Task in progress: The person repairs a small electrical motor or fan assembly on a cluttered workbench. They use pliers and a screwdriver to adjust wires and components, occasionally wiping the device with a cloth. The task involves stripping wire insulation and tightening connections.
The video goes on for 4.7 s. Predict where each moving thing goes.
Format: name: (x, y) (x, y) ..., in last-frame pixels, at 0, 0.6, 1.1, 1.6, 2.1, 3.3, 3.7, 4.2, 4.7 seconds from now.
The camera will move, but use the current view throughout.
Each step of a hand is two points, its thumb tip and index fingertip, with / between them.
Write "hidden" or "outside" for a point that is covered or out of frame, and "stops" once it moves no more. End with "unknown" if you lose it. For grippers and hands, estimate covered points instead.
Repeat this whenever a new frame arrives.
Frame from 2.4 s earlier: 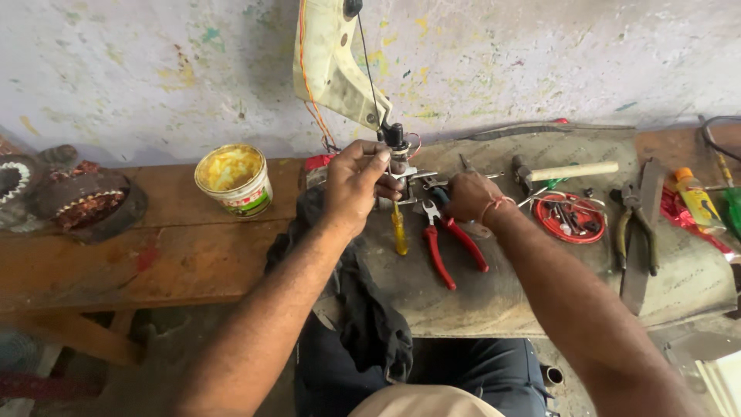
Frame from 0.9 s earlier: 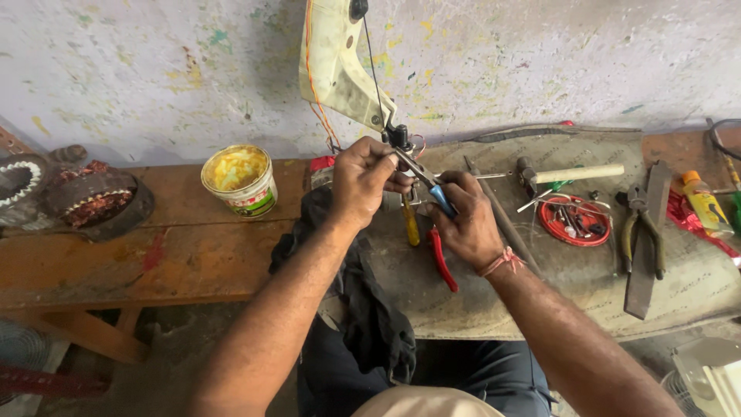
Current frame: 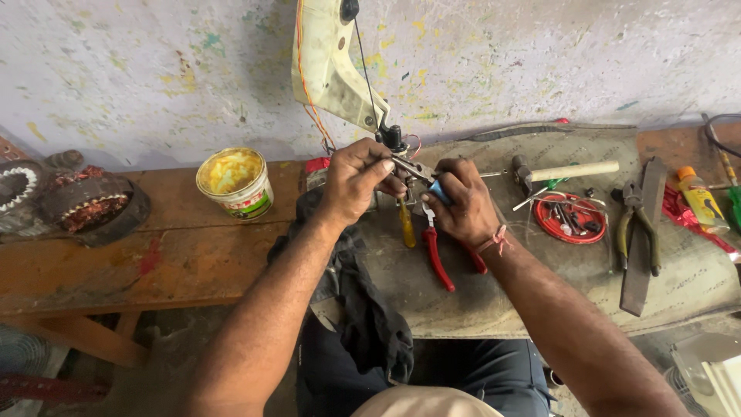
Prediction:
blue-handled needle-nose pliers: (431, 183) (426, 191) (427, 186) (429, 183) (429, 185) hidden hidden (454, 208) (454, 208)
yellow-handled screwdriver: (405, 220) (405, 220) (405, 220) (405, 220) (405, 220) (409, 200) (414, 207) stops
small metal part with wire clip: (389, 159) (387, 157) (385, 160) (387, 161) (386, 161) (371, 168) stops
left hand: (388, 161)/(391, 159) (387, 162)/(387, 163) (386, 164)/(390, 164) (387, 166)/(393, 164) (388, 166)/(393, 163) (367, 169)/(374, 166) (365, 169)/(371, 172) stops
right hand: (426, 198)/(434, 181) (420, 207)/(431, 193) (422, 200)/(433, 188) (425, 197)/(434, 179) (425, 199)/(437, 184) (424, 225)/(412, 186) (428, 231)/(414, 191) (425, 232)/(413, 195) (426, 232)/(413, 198)

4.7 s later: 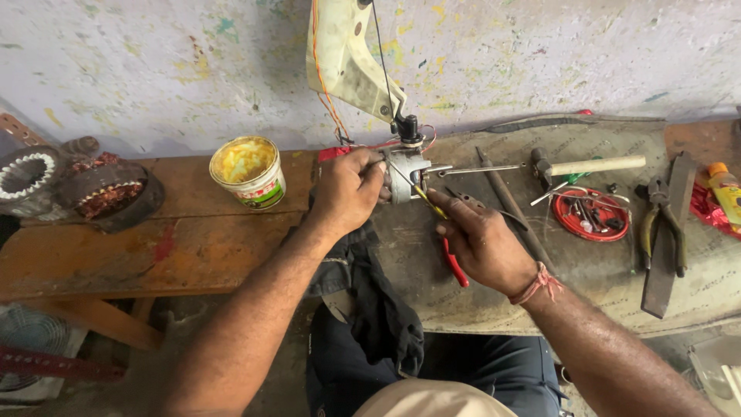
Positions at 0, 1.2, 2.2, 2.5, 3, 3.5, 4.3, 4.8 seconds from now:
yellow-handled screwdriver: (431, 204) (432, 208) (438, 209) (437, 215) (513, 224) (519, 210) (512, 205) (509, 228)
small metal part with wire clip: (384, 161) (392, 171) (399, 187) (399, 193) (425, 199) (425, 210) stops
left hand: (383, 165)/(386, 166) (387, 176)/(390, 181) (397, 189)/(399, 190) (398, 195)/(397, 199) (421, 196)/(419, 201) (421, 205)/(422, 204) (421, 202)/(423, 206) (418, 198)/(418, 202)
right hand: (441, 227)/(429, 191) (447, 234)/(431, 200) (467, 234)/(445, 201) (470, 238)/(444, 211) (435, 220)/(436, 205) (417, 227)/(439, 215) (420, 230)/(437, 215) (413, 229)/(427, 214)

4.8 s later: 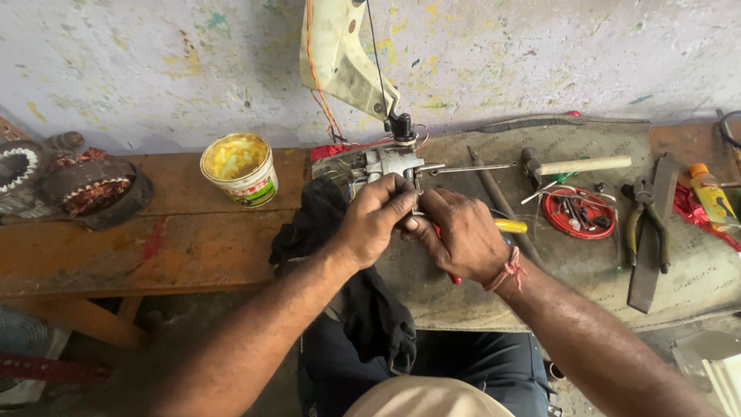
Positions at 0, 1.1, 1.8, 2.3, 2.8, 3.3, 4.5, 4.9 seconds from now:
yellow-handled screwdriver: (500, 225) (403, 215) stops
small metal part with wire clip: (415, 210) (396, 176) (397, 176) (397, 174) (395, 178) (394, 174) (400, 148) (408, 148)
left hand: (411, 196)/(412, 200) (394, 158)/(397, 168) (397, 162)/(393, 167) (392, 167)/(388, 178) (389, 170)/(385, 180) (389, 167)/(384, 174) (404, 177)/(395, 133) (408, 159)/(416, 139)
right hand: (408, 226)/(420, 212) (396, 185)/(400, 174) (399, 185)/(401, 179) (400, 178)/(401, 183) (398, 182)/(402, 184) (399, 177)/(403, 180) (406, 153)/(412, 159) (407, 151)/(417, 135)

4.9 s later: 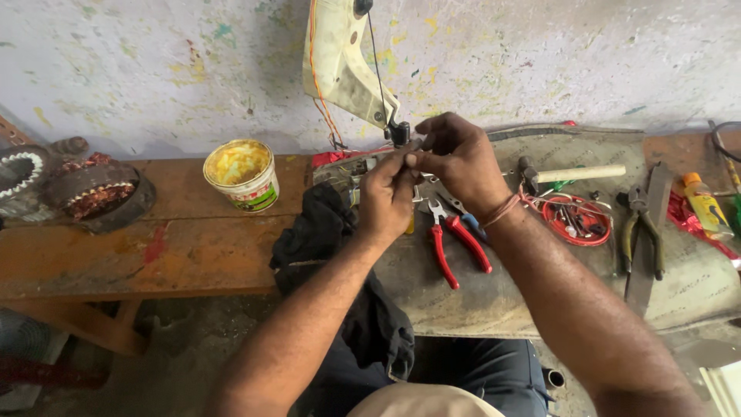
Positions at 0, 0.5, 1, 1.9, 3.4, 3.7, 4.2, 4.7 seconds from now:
yellow-handled screwdriver: (410, 222) (410, 222) (410, 222) (461, 195) (454, 211) (450, 210) (439, 212) (445, 218)
small metal part with wire clip: (411, 154) (415, 155) (415, 143) (411, 153) (399, 158) (397, 163) (394, 156) (399, 169)
left hand: (411, 165)/(419, 145) (414, 164)/(426, 151) (412, 148)/(415, 140) (405, 154)/(409, 155) (393, 157)/(394, 154) (395, 162)/(395, 162) (392, 160)/(392, 158) (393, 166)/(395, 161)
right hand: (410, 158)/(420, 142) (419, 153)/(431, 147) (432, 151)/(433, 147) (468, 234)/(475, 195) (460, 249)/(463, 221) (461, 250)/(460, 226) (453, 252)/(449, 226) (458, 252)/(462, 227)

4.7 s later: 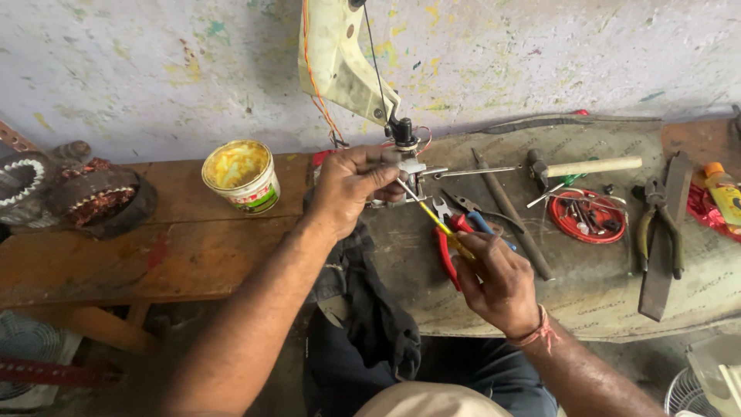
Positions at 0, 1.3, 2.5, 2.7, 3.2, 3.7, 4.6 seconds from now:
yellow-handled screwdriver: (443, 227) (408, 200) (411, 214) stops
small metal part with wire clip: (397, 171) (403, 165) (417, 164) (420, 165) (418, 162) (418, 164) (420, 172)
left hand: (391, 169)/(394, 163) (407, 168)/(401, 165) (412, 160)/(416, 161) (416, 160)/(414, 162) (410, 163)/(411, 163) (405, 160)/(416, 158) (408, 174)/(416, 173)
right hand: (461, 258)/(464, 233) (410, 225)/(410, 209) (426, 174)/(427, 166) (424, 170)/(423, 167) (425, 162)/(426, 167) (430, 165)/(431, 176) (428, 169)/(425, 182)

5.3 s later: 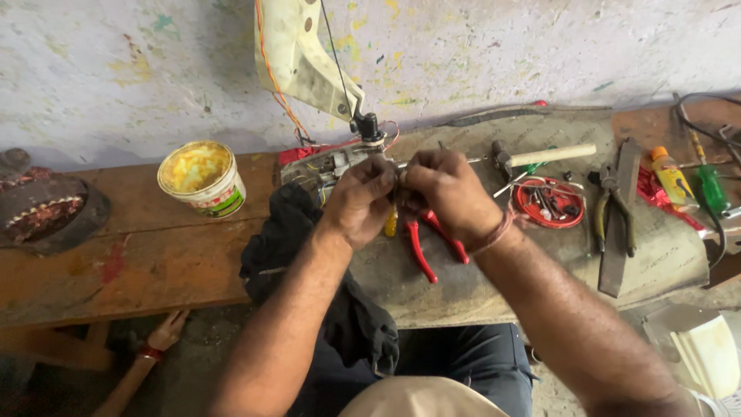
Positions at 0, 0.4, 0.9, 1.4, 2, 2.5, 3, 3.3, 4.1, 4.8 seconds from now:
blue-handled needle-nose pliers: hidden hidden hidden hidden (448, 205) (431, 200) (413, 188) (413, 194) (406, 193) (418, 189)
small metal part with wire clip: (398, 171) (393, 166) (397, 163) (408, 164) (371, 161) (366, 158) (373, 161) (370, 163) (370, 169) (378, 173)
left hand: (385, 175)/(389, 176) (384, 171)/(390, 170) (389, 165)/(391, 168) (397, 163)/(399, 164) (373, 163)/(377, 159) (368, 162)/(373, 161) (371, 164)/(376, 166) (368, 165)/(374, 164) (370, 170)/(377, 167) (379, 174)/(387, 173)
right hand: (406, 172)/(404, 183) (403, 167)/(401, 177) (405, 164)/(403, 174) (414, 159)/(410, 168) (455, 220)/(461, 205) (423, 218)/(439, 205) (415, 210)/(415, 177) (415, 209)/(416, 182) (411, 208)/(415, 185) (423, 200)/(429, 180)

